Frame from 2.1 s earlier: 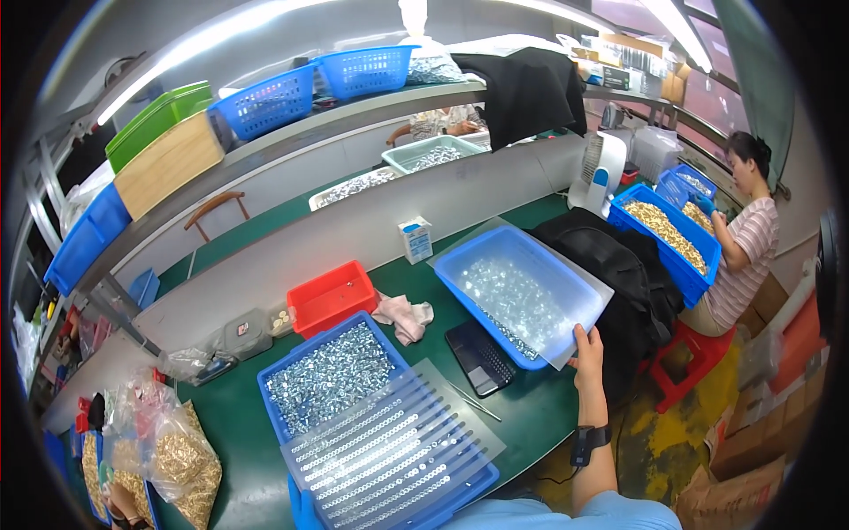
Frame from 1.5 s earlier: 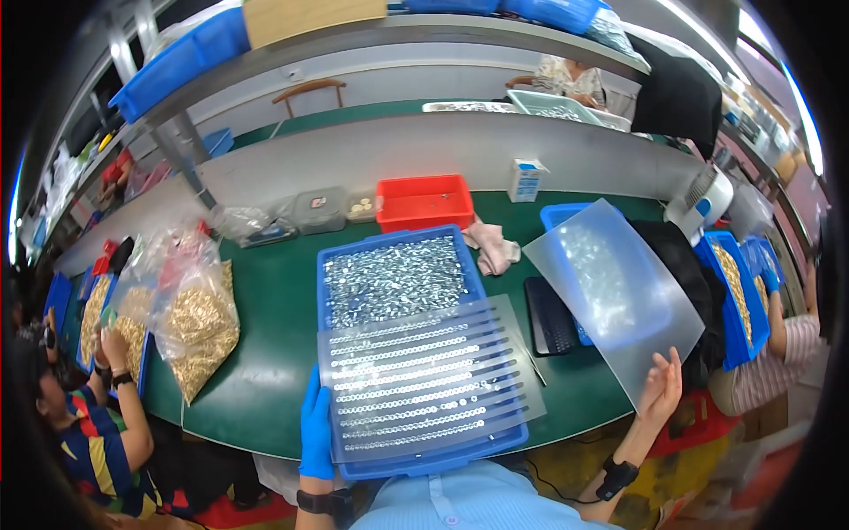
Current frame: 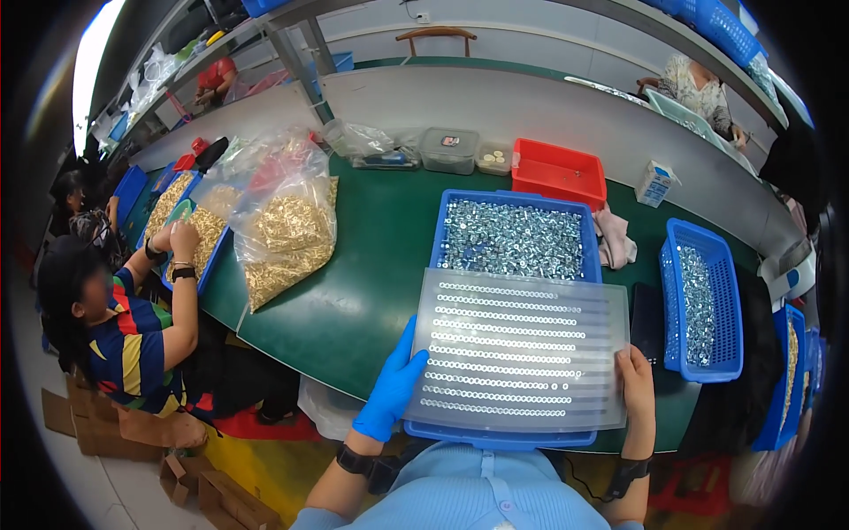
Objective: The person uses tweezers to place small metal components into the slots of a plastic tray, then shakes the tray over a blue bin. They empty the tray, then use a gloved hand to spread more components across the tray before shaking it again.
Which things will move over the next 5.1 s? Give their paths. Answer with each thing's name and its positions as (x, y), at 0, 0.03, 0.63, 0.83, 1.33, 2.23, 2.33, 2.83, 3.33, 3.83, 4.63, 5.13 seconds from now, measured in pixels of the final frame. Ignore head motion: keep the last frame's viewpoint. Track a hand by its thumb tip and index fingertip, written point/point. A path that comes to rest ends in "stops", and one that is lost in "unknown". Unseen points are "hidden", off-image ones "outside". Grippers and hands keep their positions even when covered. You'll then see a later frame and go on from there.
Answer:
plain frosted plastic sheet: (520, 352) (518, 353) (524, 339) (524, 303) (533, 228) (514, 353) stops
slotted clear plastic tray: (517, 351) (515, 351) (521, 338) (522, 302) (534, 229) (516, 348) (516, 349) (513, 351) (510, 359) (520, 352) stops
metal tweezers: (624, 365) (624, 365) (624, 365) (624, 365) (624, 365) hidden hidden hidden hidden hidden (649, 385) (650, 345)
left hand: (426, 354)/(415, 319) (426, 355)/(415, 320) (419, 342)/(414, 298) (416, 306)/(418, 265) (423, 240)/(420, 209) (407, 334)/(418, 307) (407, 328)/(409, 298) (407, 341)/(406, 317) (410, 352)/(405, 325) (409, 352)/(406, 322) (410, 351)/(409, 320) (390, 328)/(395, 308)
right hand: (620, 356)/(615, 350) (618, 356)/(612, 350) (619, 355)/(619, 357) (619, 326)/(620, 328) (622, 262)/(626, 262) (611, 347)/(608, 340) (613, 346)/(608, 338) (617, 365)/(614, 352) (630, 364)/(632, 348) (618, 388)/(624, 378) (655, 377)/(658, 377) (650, 357)/(651, 350)

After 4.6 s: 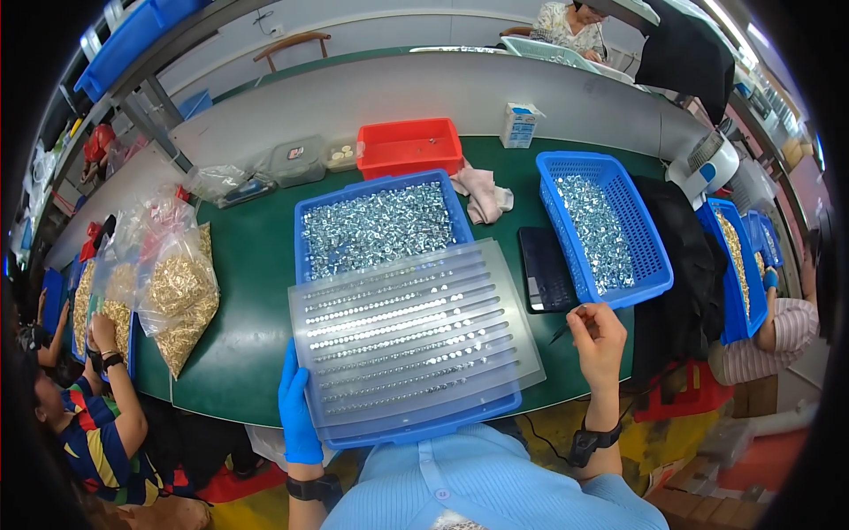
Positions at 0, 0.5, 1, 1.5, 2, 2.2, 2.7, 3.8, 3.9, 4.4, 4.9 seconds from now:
metal tweezers: (565, 327) (549, 287) (440, 291) (440, 282) (419, 296) (466, 261) (473, 265) (498, 287) (489, 279) (495, 288) (485, 304)
left hand: (305, 370)/(298, 340) (284, 353)/(285, 332) (317, 364)/(297, 331) unknown
right hand: (570, 317)/(575, 315) (555, 299)/(554, 292) (470, 293)/(449, 285) (473, 286)/(453, 277) (449, 292)/(431, 286) (491, 267)/(479, 258) (495, 266)/(485, 259) (518, 293)/(509, 282) (510, 285)/(501, 273) (519, 289)/(509, 282) (508, 308)/(497, 300)

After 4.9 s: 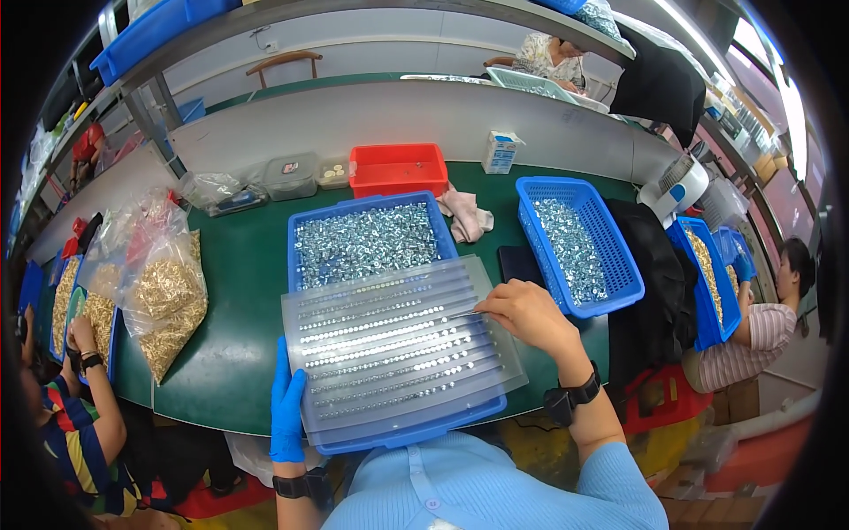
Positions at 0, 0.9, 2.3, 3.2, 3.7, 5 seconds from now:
metal tweezers: (471, 313) (496, 331) (534, 325) hidden hidden hidden
left hand: (303, 370)/(288, 341) (303, 369)/(286, 339) (257, 386)/(247, 355) outside outside unknown
right hand: (493, 317)/(482, 309) (519, 332)/(508, 327) (547, 334)/(543, 322) (533, 347)/(531, 338) (533, 348)/(530, 339) (511, 342)/(512, 312)

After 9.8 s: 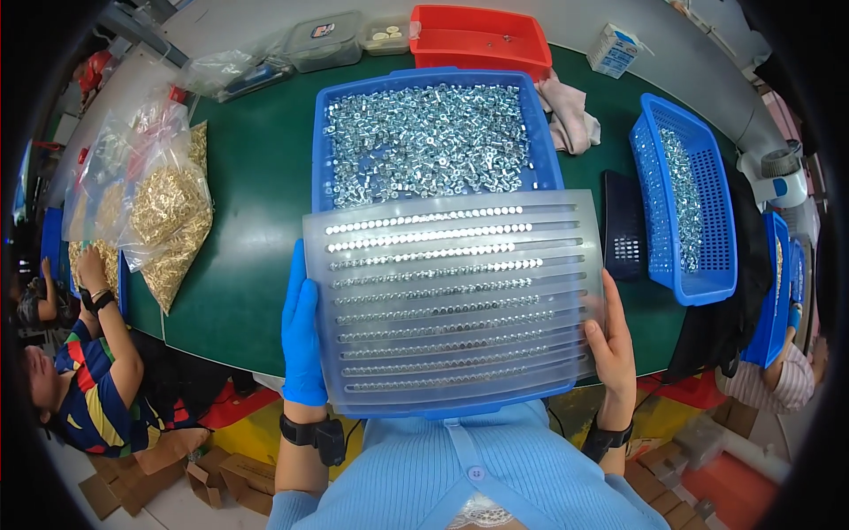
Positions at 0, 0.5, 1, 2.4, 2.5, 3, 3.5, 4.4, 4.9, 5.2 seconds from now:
plain frosted plastic sheet: (451, 301) (447, 304) (450, 303) (451, 307) (454, 304) (454, 304) (456, 303) (446, 281) stops
slotted clear plastic tray: (452, 297) (454, 302) (460, 297) (459, 310) (463, 307) (463, 306) (466, 303) (457, 279) (457, 274) (449, 258)
left hand: (310, 280)/(309, 245) (310, 282)/(304, 248) (314, 281)/(307, 245) (314, 296)/(296, 261) (317, 295)/(298, 259) (313, 295)/(293, 260) (312, 297)/(289, 260) (313, 268)/(297, 234) (321, 290)/(301, 250) (307, 302)/(285, 245)
right hand: (588, 321)/(604, 270) (584, 290)/(602, 239) (592, 285)/(601, 239) (585, 306)/(606, 256) (588, 305)/(609, 256) (593, 306)/(618, 256) (597, 308)/(618, 259) (585, 280)/(603, 232) (588, 267)/(599, 226) (590, 263)/(597, 225)

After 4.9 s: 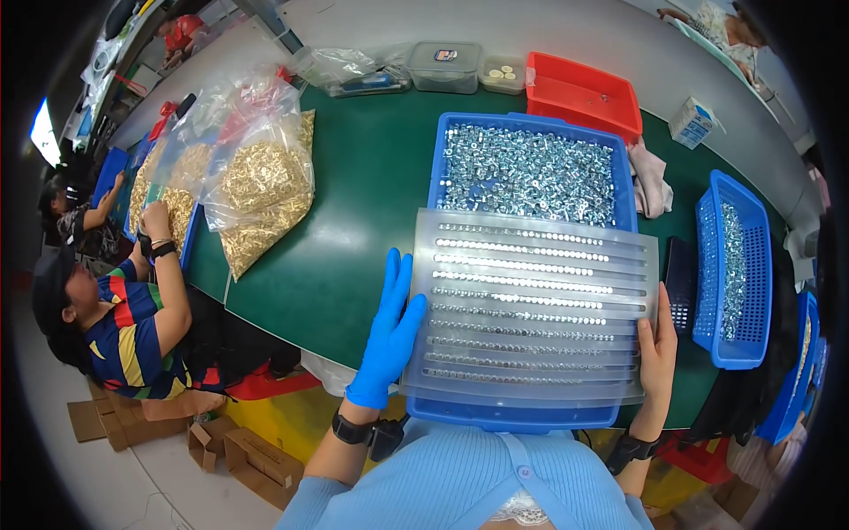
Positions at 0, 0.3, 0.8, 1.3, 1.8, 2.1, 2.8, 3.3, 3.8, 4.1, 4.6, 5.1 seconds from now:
slotted clear plastic tray: (532, 306) (530, 291) (517, 280) (310, 225) (347, 223) stops
left hand: (419, 295)/(404, 255) (418, 302)/(403, 247) (379, 315)/(418, 295) (274, 311)/(290, 282) (262, 319)/(264, 295) (318, 298)/(318, 265) (409, 283)/(415, 262) (406, 284)/(411, 265) (405, 285)/(408, 266) (404, 286)/(408, 268) stops
right hand: (644, 320)/(659, 285) (646, 316)/(657, 284) (694, 312)/(695, 283) (662, 318)/(671, 289) (655, 319)/(666, 291) (649, 321)/(661, 291) (643, 324)/(659, 294) stops

